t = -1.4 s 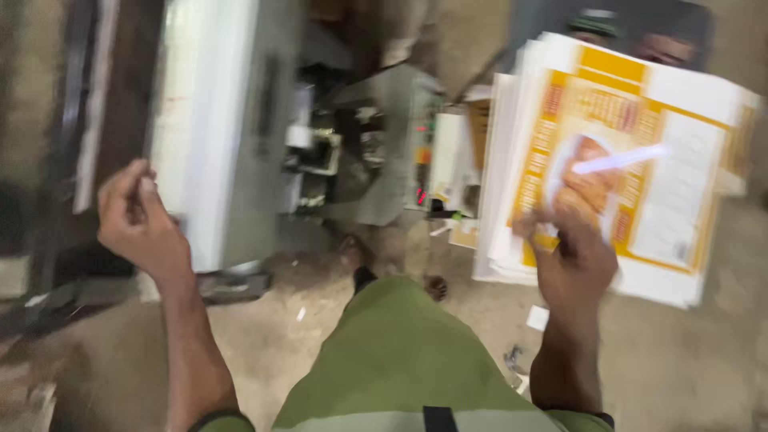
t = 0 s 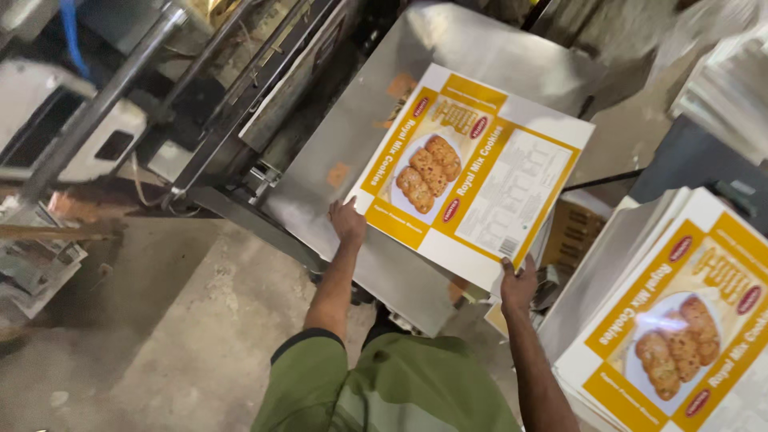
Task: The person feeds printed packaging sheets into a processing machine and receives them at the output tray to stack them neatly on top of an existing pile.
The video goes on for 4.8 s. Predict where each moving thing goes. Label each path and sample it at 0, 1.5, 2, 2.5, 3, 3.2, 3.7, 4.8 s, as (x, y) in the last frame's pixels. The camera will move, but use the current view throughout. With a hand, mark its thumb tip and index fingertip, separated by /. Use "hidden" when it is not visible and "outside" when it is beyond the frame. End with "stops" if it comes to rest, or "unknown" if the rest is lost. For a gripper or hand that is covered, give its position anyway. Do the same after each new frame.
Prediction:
yellow and white cookie box sheet: (702, 348) (726, 323) (517, 179) (465, 164) hidden hidden hidden hidden
yellow and white cookie box sheet: hidden (697, 358) (697, 358) (697, 358) (668, 311) (660, 302) (631, 283) (422, 153)
left hand: (356, 205)/(354, 191) (603, 285)/(607, 264) (380, 203)/(381, 186) (344, 196)/(337, 186) (381, 174)/(387, 164) (539, 290)/(534, 268) (584, 275)/(587, 251) (324, 178)/(317, 169)
right hand: (503, 258)/(520, 247) outside (549, 283)/(567, 272) (488, 248)/(494, 247) (642, 358)/(682, 372) (641, 402)/(682, 424) outside (496, 251)/(505, 236)

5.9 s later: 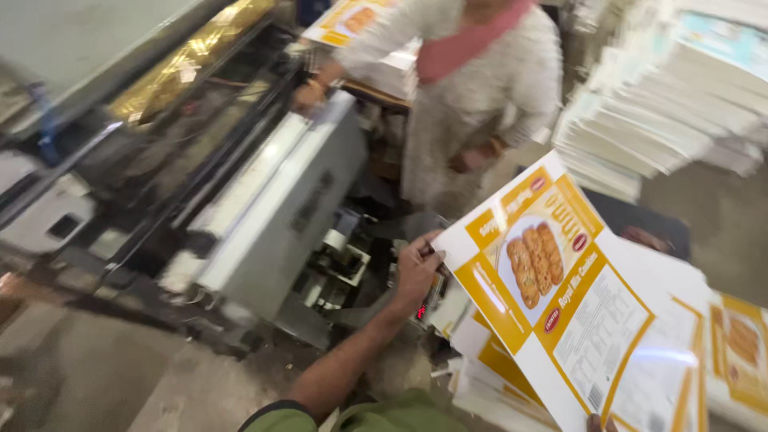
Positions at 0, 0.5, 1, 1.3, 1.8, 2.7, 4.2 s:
yellow and white cookie box sheet: (570, 294) (414, 230) (375, 218) hidden hidden hidden hidden
yellow and white cookie box sheet: (666, 354) (666, 354) (666, 354) (545, 265) (599, 298) (380, 205) hidden
yellow and white cookie box sheet: hidden hidden hidden hidden hidden (524, 275) (566, 270)
left hand: (442, 255)/(442, 236) (297, 250)/(298, 239) (265, 230)/(259, 231) (256, 191)/(261, 184) (467, 306)/(456, 277) (291, 244)/(290, 233) (468, 249)/(468, 234)
right hand: (604, 400)/(592, 391) (421, 261)/(434, 253) (385, 245)/(394, 243) (472, 268)/(486, 250) (548, 345)/(566, 333) (413, 256)/(427, 247) (600, 397)/(640, 412)

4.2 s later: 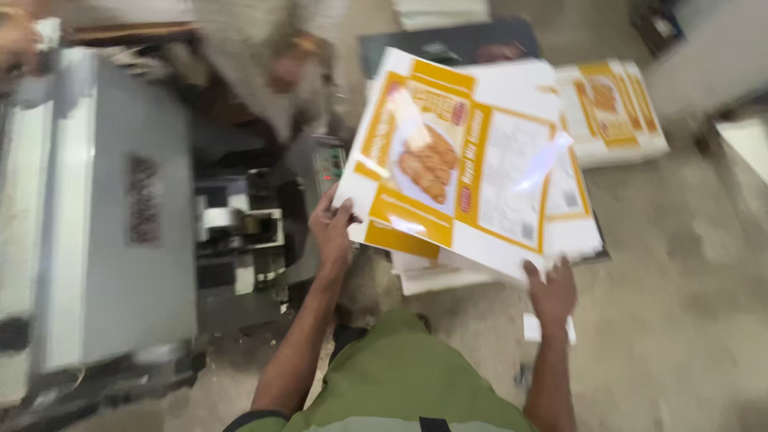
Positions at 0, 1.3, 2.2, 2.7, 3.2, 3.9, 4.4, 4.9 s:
yellow and white cookie box sheet: (456, 166) (172, 167) hidden hidden hidden hidden hidden hidden
yellow and white cookie box sheet: (564, 192) (564, 192) (426, 151) (295, 145) (255, 177) hidden hidden (128, 106)
yellow and white cookie box sheet: hidden hidden (529, 163) (529, 163) (529, 163) (504, 155) (465, 160) (315, 137)
left hand: (351, 199)/(344, 180) (111, 243)/(107, 239) (313, 196)/(306, 179) (204, 242)/(194, 226) (188, 267)/(178, 261) (333, 217)/(324, 199) (373, 214)/(366, 201) (218, 230)/(211, 215)
right hand: (532, 263)/(568, 257) (315, 214)/(321, 196) (519, 243)/(541, 237) (370, 204)/(381, 188) (308, 224)/(312, 220) (532, 216)/(558, 209) (524, 255)/(567, 251) (380, 194)/(393, 179)

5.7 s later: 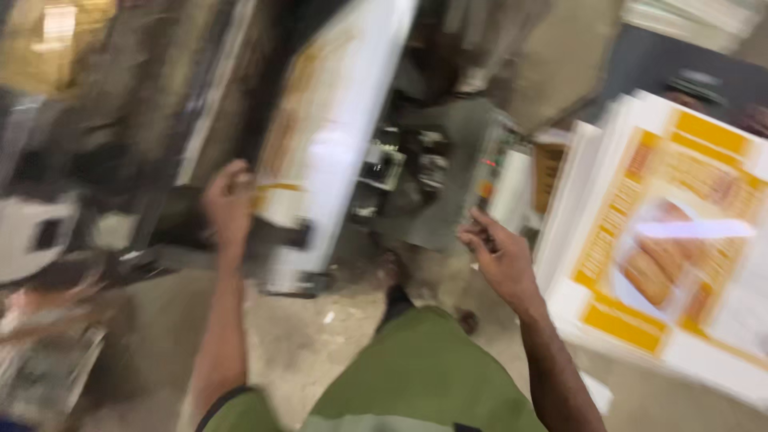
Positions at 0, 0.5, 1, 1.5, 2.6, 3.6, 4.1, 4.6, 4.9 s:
yellow and white cookie box sheet: (684, 252) (619, 204) (590, 174) (404, 145) hidden outside hidden hidden hidden
yellow and white cookie box sheet: hidden hidden (680, 232) (680, 232) (657, 249) (405, 142) (362, 133) hidden hidden
yellow and white cookie box sheet: hidden hidden hidden hidden hidden (636, 222) (636, 222) (660, 226) (652, 227)
left hand: (243, 178)/(242, 166) (525, 259)/(509, 235) (479, 199)/(473, 167) (297, 210)/(292, 196) (509, 274)/(500, 248) (305, 203)/(302, 188) (263, 197)/(253, 199) (411, 207)/(417, 194) (519, 260)/(509, 234)
right hand: (472, 237)/(478, 212) (612, 315)/(646, 316) (662, 337)/(657, 319) (450, 213)/(467, 200) (608, 325)/(647, 329) (465, 209)/(482, 197) (424, 205)/(427, 192) (654, 314)/(697, 318) (607, 324)/(641, 324)

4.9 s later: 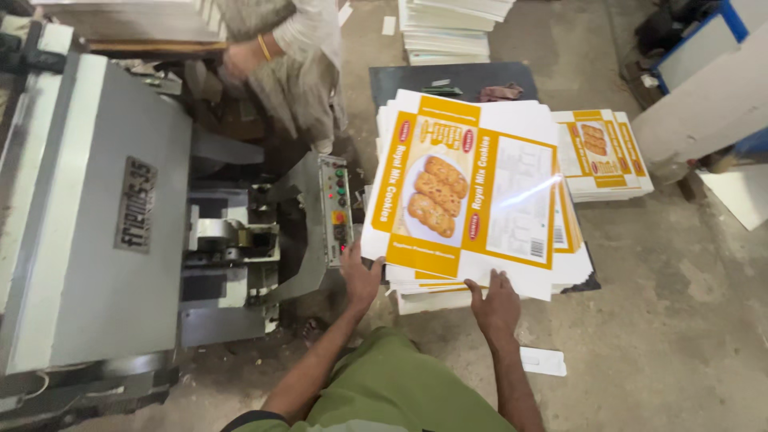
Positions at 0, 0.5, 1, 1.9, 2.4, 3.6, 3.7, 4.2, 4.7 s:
yellow and white cookie box sheet: (466, 192) (367, 159) (239, 195) hidden hidden hidden hidden hidden hidden
yellow and white cookie box sheet: hidden (530, 186) (530, 186) (479, 185) (441, 179) (221, 198) (157, 201) hidden hidden
yellow and white cookie box sheet: hidden hidden hidden hidden hidden (397, 172) (397, 172) (455, 191) (419, 192)
left hand: (380, 260)/(361, 241) (245, 217)/(233, 197) (169, 288)/(159, 278) (325, 239)/(319, 227) (347, 211)/(340, 194) (133, 284)/(126, 279) (100, 279)/(94, 269) (382, 255)/(365, 238) (306, 203)/(297, 184)
right hand: (469, 284)/(496, 273) (469, 253)/(471, 246) (307, 238)/(317, 221) (498, 261)/(528, 258) (508, 264)/(544, 259) (277, 239)/(283, 224) (288, 236)/(293, 216) (468, 270)/(500, 261) (489, 248)/(491, 245)

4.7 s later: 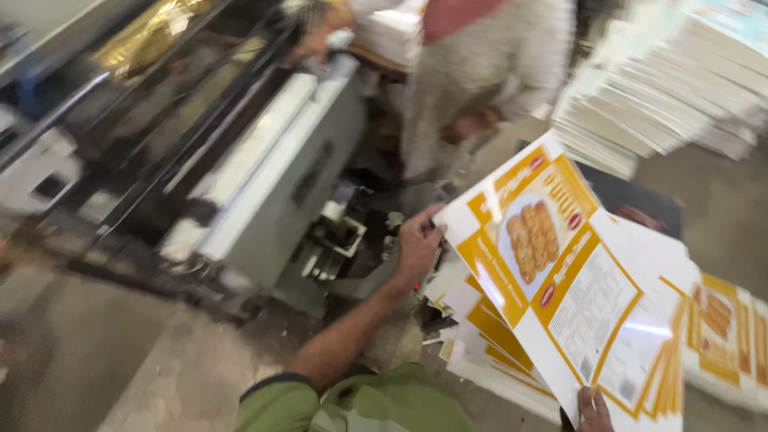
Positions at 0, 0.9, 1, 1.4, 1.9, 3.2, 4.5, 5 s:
yellow and white cookie box sheet: (558, 276) (344, 163) (348, 171) hidden hidden hidden hidden hidden
yellow and white cookie box sheet: hidden (544, 259) (544, 259) (587, 279) (566, 279) (366, 181) (266, 175) hidden
yellow and white cookie box sheet: hidden hidden hidden hidden hidden (557, 255) (493, 193) (376, 180)
left hand: (444, 230)/(444, 211) (262, 227)/(259, 222) (256, 220)/(252, 214) (344, 214)/(348, 205) (460, 282)/(453, 260) (272, 215)/(270, 211) (376, 195)/(372, 172) (290, 225)/(288, 213)
right hand: (584, 364)/(582, 361) (395, 246)/(402, 244) (391, 241)/(397, 235) (568, 335)/(605, 341) (555, 373)/(580, 377) (406, 234)/(413, 227) (543, 305)/(561, 291) (418, 248)/(434, 240)

